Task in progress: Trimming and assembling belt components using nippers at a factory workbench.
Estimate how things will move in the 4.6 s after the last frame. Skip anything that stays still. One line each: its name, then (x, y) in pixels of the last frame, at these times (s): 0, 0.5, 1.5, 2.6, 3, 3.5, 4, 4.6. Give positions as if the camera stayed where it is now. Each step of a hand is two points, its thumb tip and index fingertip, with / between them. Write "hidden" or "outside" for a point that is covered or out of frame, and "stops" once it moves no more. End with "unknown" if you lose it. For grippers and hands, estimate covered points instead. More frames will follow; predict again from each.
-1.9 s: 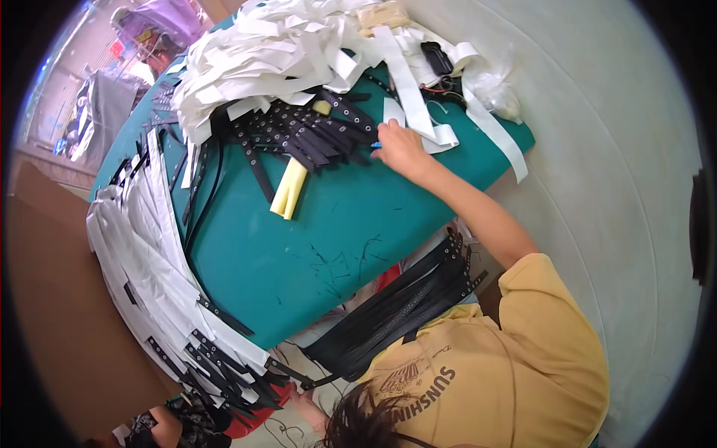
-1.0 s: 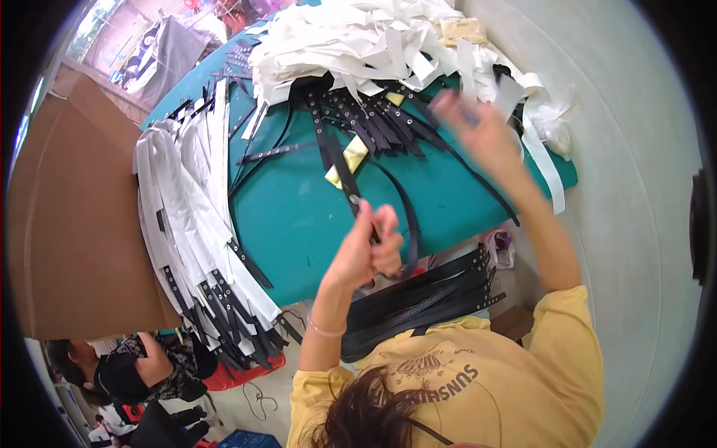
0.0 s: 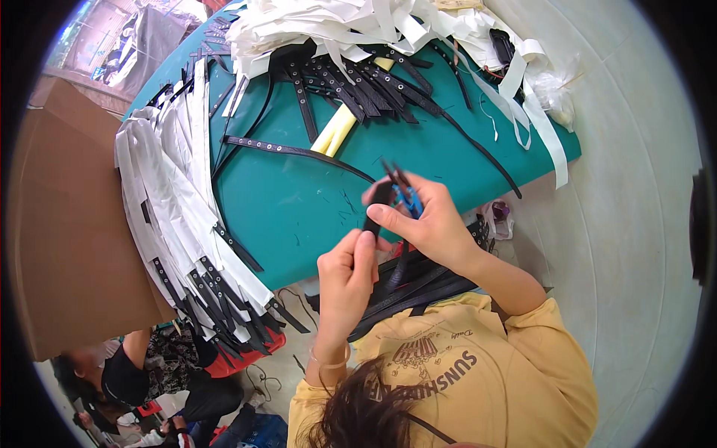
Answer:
blue-handled thread nippers: (404, 192) (425, 174) (430, 169) (460, 290) (429, 335) (407, 214) (446, 158) (406, 236)
black eyelet strap: (401, 267) (422, 261) (417, 260) (448, 237) (396, 279) (406, 330) (422, 307) (397, 294)
left hand: (368, 235)/(387, 244) (365, 237)/(386, 248) (373, 268)/(387, 231) (364, 286)/(364, 272) (344, 174)/(361, 174) (384, 271)/(392, 274) (382, 254)/(388, 252) (367, 250)/(381, 236)
right hand: (374, 209)/(381, 209) (397, 180)/(393, 204) (401, 185)/(398, 191) (441, 282)/(460, 276) (432, 337)/(419, 336) (374, 234)/(374, 203) (413, 156)/(399, 165) (398, 249)/(405, 223)

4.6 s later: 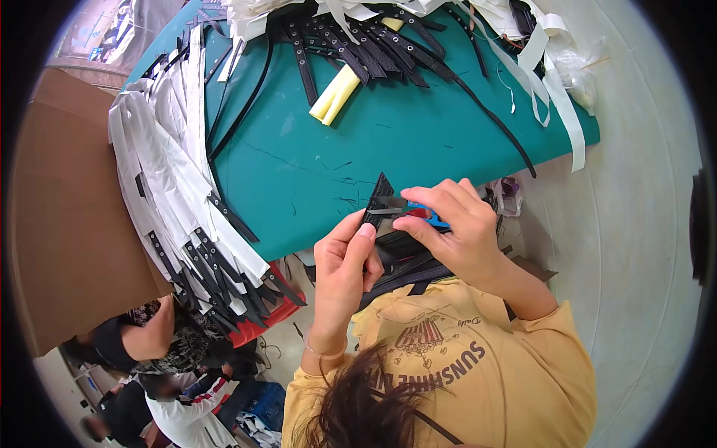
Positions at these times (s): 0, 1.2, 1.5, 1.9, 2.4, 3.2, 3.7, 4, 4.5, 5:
blue-handled thread nippers: (410, 212) (421, 188) (423, 188) (413, 230) (402, 207) (393, 233) (391, 245) (413, 246) (416, 250) (413, 258)
black eyelet strap: (398, 276) (414, 269) (409, 267) (408, 265) (409, 263) (386, 268) (388, 276) stops
left hand: (366, 225)/(382, 209) (385, 230)/(398, 241) (369, 225)/(372, 232) (370, 221)/(371, 230) (378, 226)/(382, 232) (366, 224)/(372, 230) (362, 225)/(365, 229) (367, 224)/(372, 228) (371, 225)/(375, 229) (375, 222)/(380, 225)
right hand: (401, 226)/(410, 197) (393, 204)/(401, 210) (396, 199)/(401, 207) (419, 236)/(422, 211) (408, 222)/(413, 204) (400, 245)/(404, 224) (396, 258)/(401, 243) (410, 255)/(412, 238) (412, 262)/(414, 244) (412, 271)/(414, 256)

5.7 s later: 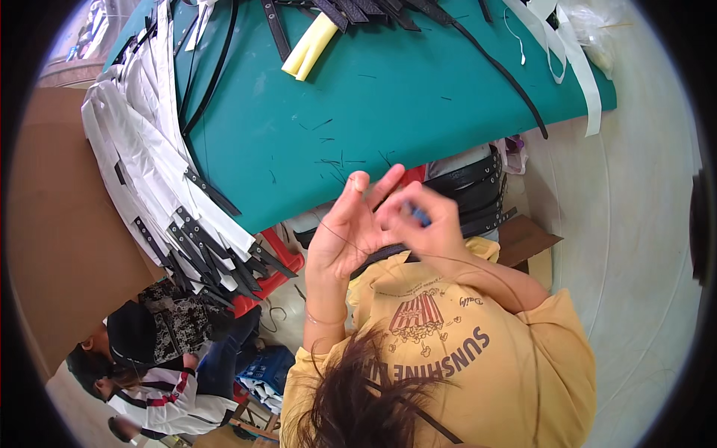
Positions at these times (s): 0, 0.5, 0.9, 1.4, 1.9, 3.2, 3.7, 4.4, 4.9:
blue-handled thread nippers: (418, 214) (410, 256) (456, 103) (478, 68) hidden (353, 210) (355, 192) (383, 195) (387, 203)
black eyelet strap: (388, 251) (384, 211) (390, 194) (389, 234) (375, 231) (348, 250) (338, 257) (339, 228) (353, 238)
left hand: (357, 184)/(364, 186) (177, 218)/(181, 226) (370, 219)/(383, 248) (334, 204)/(337, 168) (308, 194)/(324, 151) (299, 241)/(326, 198) (320, 232)/(373, 226) (338, 221)/(347, 212) (331, 225)/(339, 207)
right hand: (384, 217)/(390, 204) (379, 264)/(387, 272) (449, 59)/(435, 119) (434, 44)/(439, 97) (425, 145)/(406, 128) (343, 225)/(344, 198) (329, 223)/(332, 213) (379, 207)/(380, 178) (375, 212)/(375, 191)

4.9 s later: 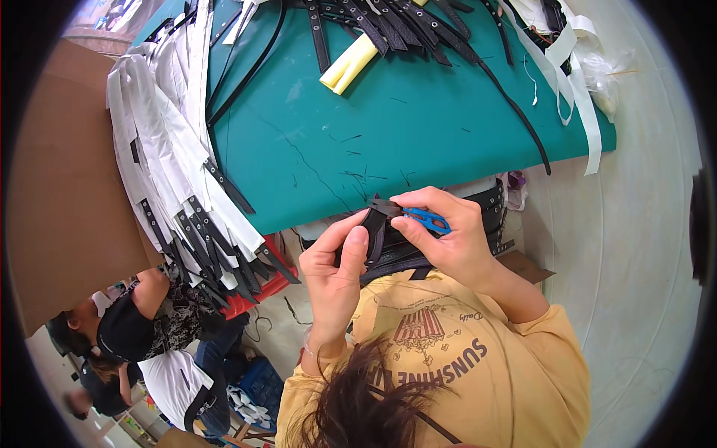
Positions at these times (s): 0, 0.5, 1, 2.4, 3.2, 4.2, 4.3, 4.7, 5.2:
blue-handled thread nippers: (412, 214) (417, 212) (398, 229) (451, 153) (542, 174) (480, 147) (471, 143) (485, 169) (475, 218)
black eyelet strap: (378, 243) (381, 242) (383, 250) (386, 244) (436, 232) hidden hidden hidden hidden
black eyelet strap: hidden hidden hidden hidden hidden (437, 177) (434, 172) (464, 161) (379, 244)
black eyelet strap: hidden hidden hidden hidden hidden (393, 69) (391, 78) (434, 83) (423, 88)
left hand: (360, 228)/(367, 213) (350, 224)/(363, 213) (355, 228)/(364, 215) (322, 213)/(349, 229) (271, 278)/(272, 275) (407, 173)/(362, 143) (438, 152)/(400, 111) (440, 147)/(431, 114) (302, 286)/(299, 286)
right hand: (401, 221)/(403, 202) (401, 222)/(409, 197) (392, 239)/(397, 214) (430, 147)/(414, 169) (532, 158)/(532, 160) (443, 143)/(435, 158) (439, 145)/(431, 155) (464, 172)/(483, 159) (460, 215)/(467, 207)

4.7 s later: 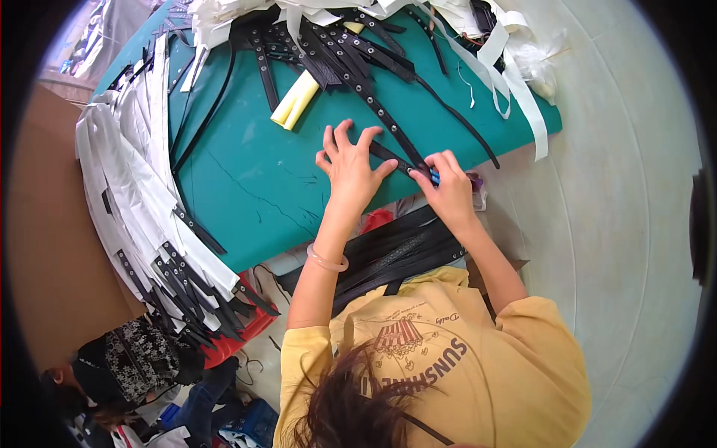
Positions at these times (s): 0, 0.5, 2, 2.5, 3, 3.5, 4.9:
blue-handled thread nippers: (434, 176) (432, 224) (370, 184) (368, 188) (373, 190) (365, 197) (360, 141)
black eyelet strap: (412, 172) (345, 265) hidden hidden hidden hidden hidden
black eyelet strap: (373, 105) (364, 111) (333, 144) (337, 147) (334, 153) (331, 153) (316, 167)
left hand: (387, 164)/(374, 135) (281, 318)/(278, 318) (319, 203)/(341, 183) (313, 207)/(340, 190) (319, 211)/(339, 190) (308, 210)/(329, 186) (330, 222)/(320, 195)
right hand: (413, 183)/(430, 167) (417, 224)/(422, 215) (367, 194)/(358, 163) (368, 198)/(359, 173) (366, 198)/(360, 178) (356, 210)/(349, 182) (332, 167)/(328, 163)

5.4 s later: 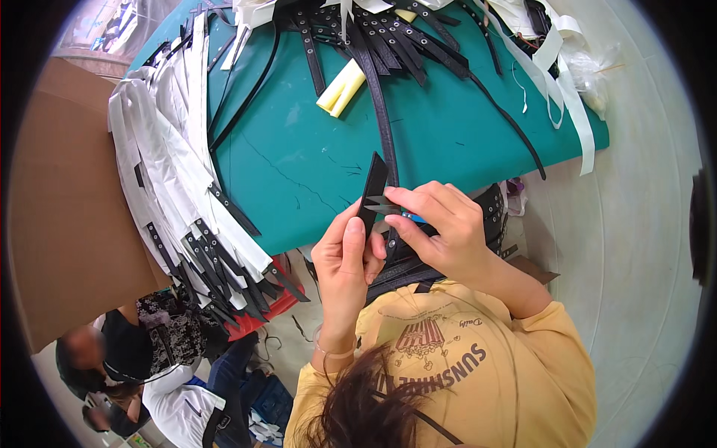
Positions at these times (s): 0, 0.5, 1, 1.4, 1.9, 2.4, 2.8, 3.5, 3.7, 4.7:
blue-handled thread nippers: (398, 211) (381, 208) (408, 213) (416, 218) (417, 222) (452, 193) (418, 214) (415, 217) (421, 186) (501, 246)
black eyelet strap: (388, 151) (382, 145) (374, 164) (379, 168) (378, 172) (378, 158) (391, 163) (389, 168) (386, 164) (374, 237)
left hand: (353, 220)/(366, 195) (353, 223)/(369, 201) (359, 225)/(379, 222) (357, 229)/(384, 230) (357, 230)/(381, 237) (354, 230)/(381, 226) (363, 243)/(384, 219) (369, 253)/(385, 220) (364, 255)/(383, 223) (282, 330)/(284, 332)
right hand: (397, 219)/(396, 195) (396, 219)/(393, 202) (409, 218)/(407, 198) (412, 228)/(407, 212) (413, 232)/(407, 213) (432, 197)/(433, 177) (414, 218)/(414, 199) (410, 220)/(408, 205) (426, 189)/(423, 191) (486, 272)/(481, 241)

